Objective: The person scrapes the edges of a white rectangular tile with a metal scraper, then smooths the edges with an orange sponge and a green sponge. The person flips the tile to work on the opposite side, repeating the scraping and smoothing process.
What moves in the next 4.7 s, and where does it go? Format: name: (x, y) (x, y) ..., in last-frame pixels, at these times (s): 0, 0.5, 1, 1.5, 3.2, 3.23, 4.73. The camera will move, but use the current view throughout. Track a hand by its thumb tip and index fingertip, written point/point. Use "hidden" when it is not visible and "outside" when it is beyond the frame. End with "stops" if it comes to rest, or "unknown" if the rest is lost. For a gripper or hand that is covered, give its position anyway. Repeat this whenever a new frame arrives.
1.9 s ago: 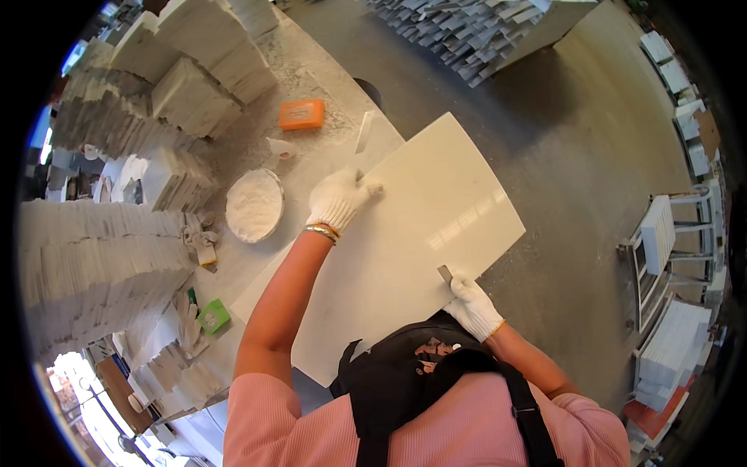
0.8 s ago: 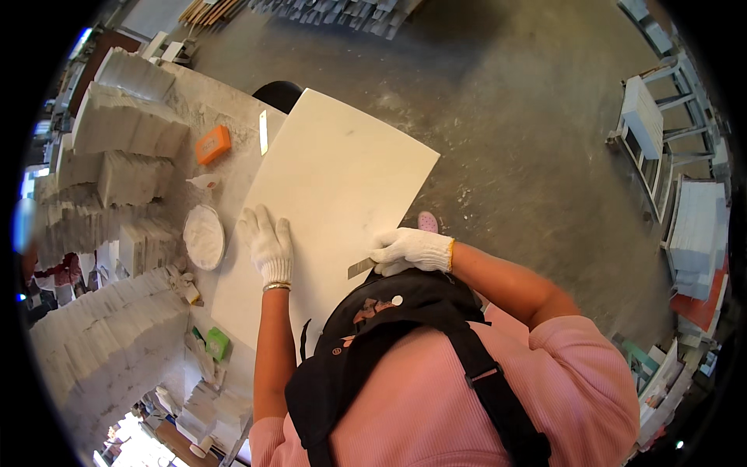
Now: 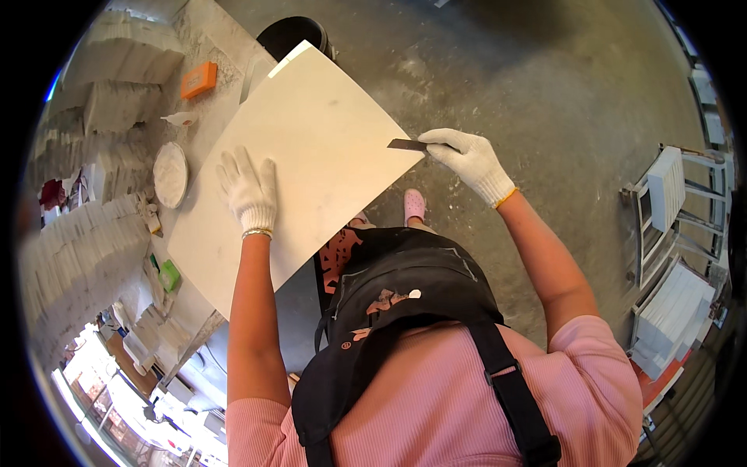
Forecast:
flat metal scraper blade: (409, 145) (407, 147) (408, 146) (355, 214) (382, 203) (389, 193) (419, 151)
right hand: (433, 149)/(425, 141) (434, 157)/(423, 143) (436, 162)/(423, 144) (392, 219)/(371, 205) (408, 209)/(393, 195) (418, 201)/(405, 186) (435, 175)/(433, 163)

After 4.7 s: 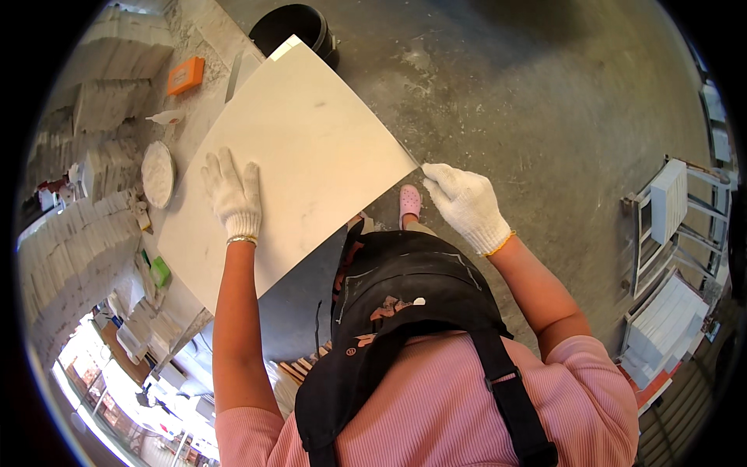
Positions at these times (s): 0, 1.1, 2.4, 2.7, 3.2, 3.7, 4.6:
flat metal scraper blade: (412, 159) (429, 136) (176, 188) (161, 186) (169, 188) (169, 188) hidden
flat metal scraper blade: (233, 77) (233, 77) (233, 77) (233, 77) (258, 70) (261, 52) (423, 154)
left hand: (253, 167)/(223, 150) (250, 169)/(221, 151) (170, 209)/(193, 200) (210, 221)/(217, 218) (227, 227)/(222, 222) (235, 216)/(228, 207) (303, 134)/(293, 126)
right hand: (429, 184)/(427, 171) (449, 159)/(442, 152) (208, 185)/(206, 159) (177, 172)/(184, 159) (266, 56)/(259, 52) (290, 56)/(287, 46) (437, 164)/(429, 160)

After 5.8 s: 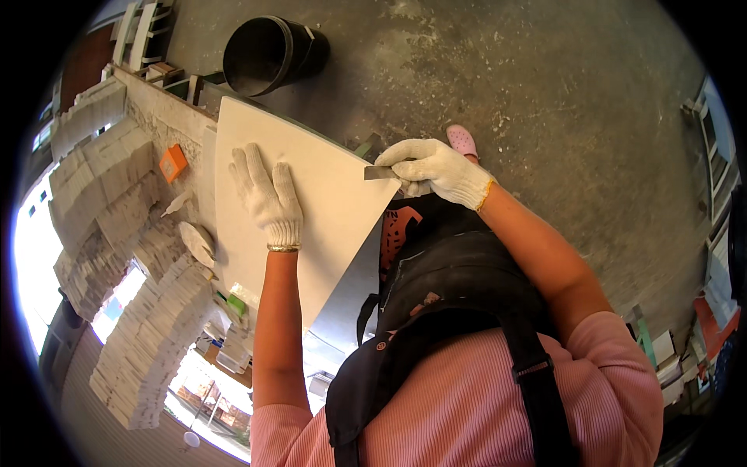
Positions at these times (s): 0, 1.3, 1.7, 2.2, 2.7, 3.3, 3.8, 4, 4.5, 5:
flat metal scraper blade: (383, 173) (386, 175) (385, 173) (416, 158) (420, 161) (416, 159) (407, 158) (408, 158) (406, 161) (412, 177)
left hand: (283, 166)/(252, 146) (284, 164)/(252, 145) (283, 164)/(253, 145) (283, 164)/(253, 145) (283, 158)/(251, 141) (287, 148)/(255, 127) (285, 152)/(252, 131) unknown
right hand: (398, 170)/(379, 166) (419, 199)/(410, 185) (415, 197)/(410, 188) (430, 174)/(428, 162) (424, 166)/(412, 168) (413, 159)/(401, 159) (404, 155)/(391, 157) (406, 156)/(391, 159) (401, 158)/(391, 160) (411, 172)/(401, 173)

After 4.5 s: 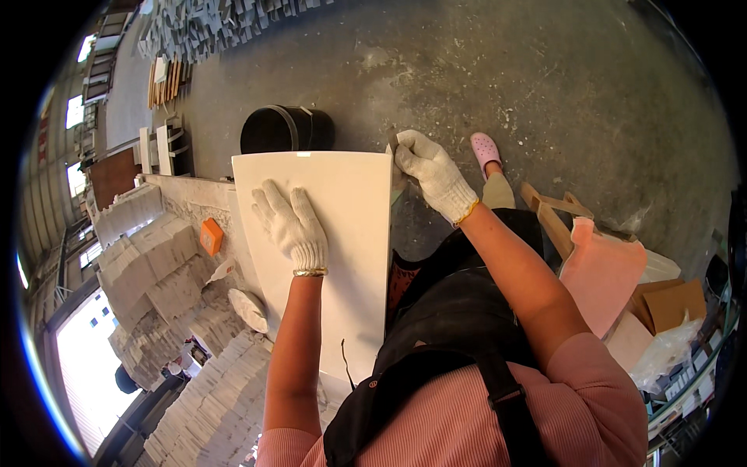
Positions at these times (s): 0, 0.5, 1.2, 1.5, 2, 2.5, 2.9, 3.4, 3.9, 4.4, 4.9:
flat metal scraper blade: (393, 142) (411, 159) (394, 146) (392, 179) (408, 223) (314, 333) (251, 348) (228, 320) (278, 402) (297, 398) (294, 382)
orange sponge block: (211, 236) (211, 236) (211, 236) (211, 236) (211, 236) (211, 236) (211, 236) (211, 236) (211, 236) (211, 236) (220, 214)
right hand: (395, 150)/(389, 158) (413, 162)/(407, 169) (396, 151)/(386, 156) (395, 187)/(391, 188) (436, 212)/(431, 203) (383, 295)/(352, 257) (292, 296)/(285, 279) (238, 288)/(237, 276) (284, 362)/(282, 359) (245, 344)/(237, 341) (229, 213)/(209, 211)

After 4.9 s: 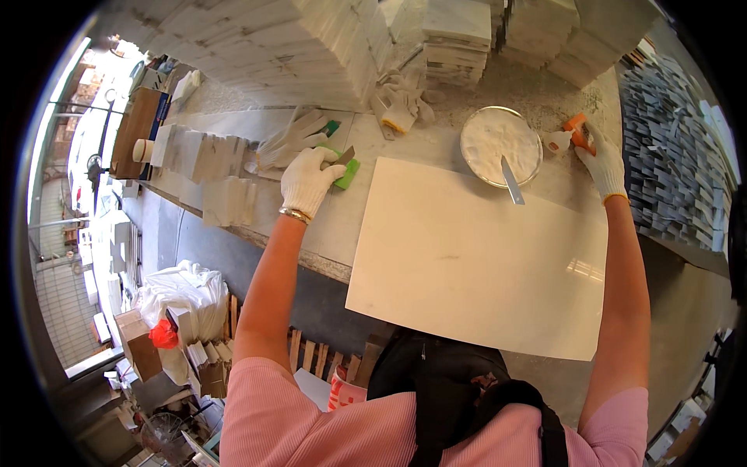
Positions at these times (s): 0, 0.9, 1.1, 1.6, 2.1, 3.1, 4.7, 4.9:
orange sponge block: (579, 132) (592, 343) (596, 328) (595, 328) (589, 344) (603, 318) (575, 368) (576, 365)
left hand: (341, 168)/(332, 157) (530, 266)/(549, 239) (536, 266)/(553, 237) (536, 265)/(553, 234) (529, 262)/(548, 234) unknown
right hand: (580, 150)/(588, 123) (600, 354)/(603, 331) (599, 343)/(601, 319) (598, 344)/(603, 320) (596, 352)/(596, 326) (601, 338)/(608, 313) (586, 367)/(587, 365) (587, 369)/(586, 363)

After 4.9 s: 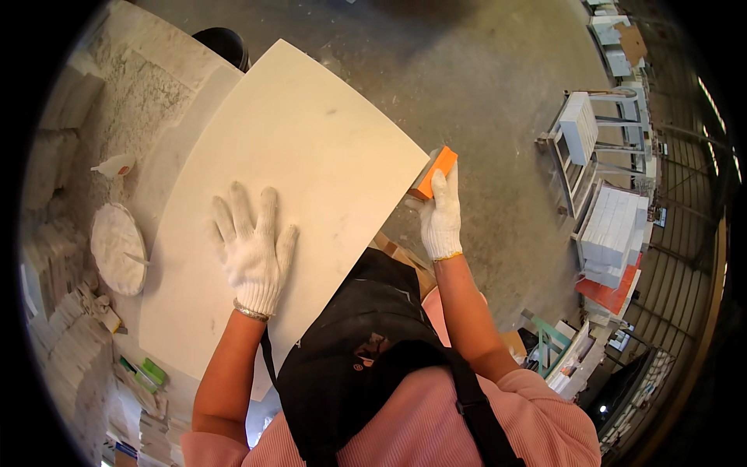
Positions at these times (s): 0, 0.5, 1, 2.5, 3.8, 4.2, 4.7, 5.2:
orange sponge block: (434, 173) (433, 179) (428, 172) (425, 168) (384, 207) (405, 160) (397, 182) (394, 192)
left hand: (289, 228)/(265, 191) (287, 230)/(263, 193) (285, 230)/(262, 191) (274, 159)/(249, 118) (273, 96)/(258, 64) stops
right hand: (441, 172)/(442, 153) (437, 175)/(441, 156) (437, 169)/(437, 154) (430, 173)/(428, 157) (369, 220)/(406, 187) (397, 173)/(419, 152) (383, 190)/(422, 169) (384, 194)/(417, 172)

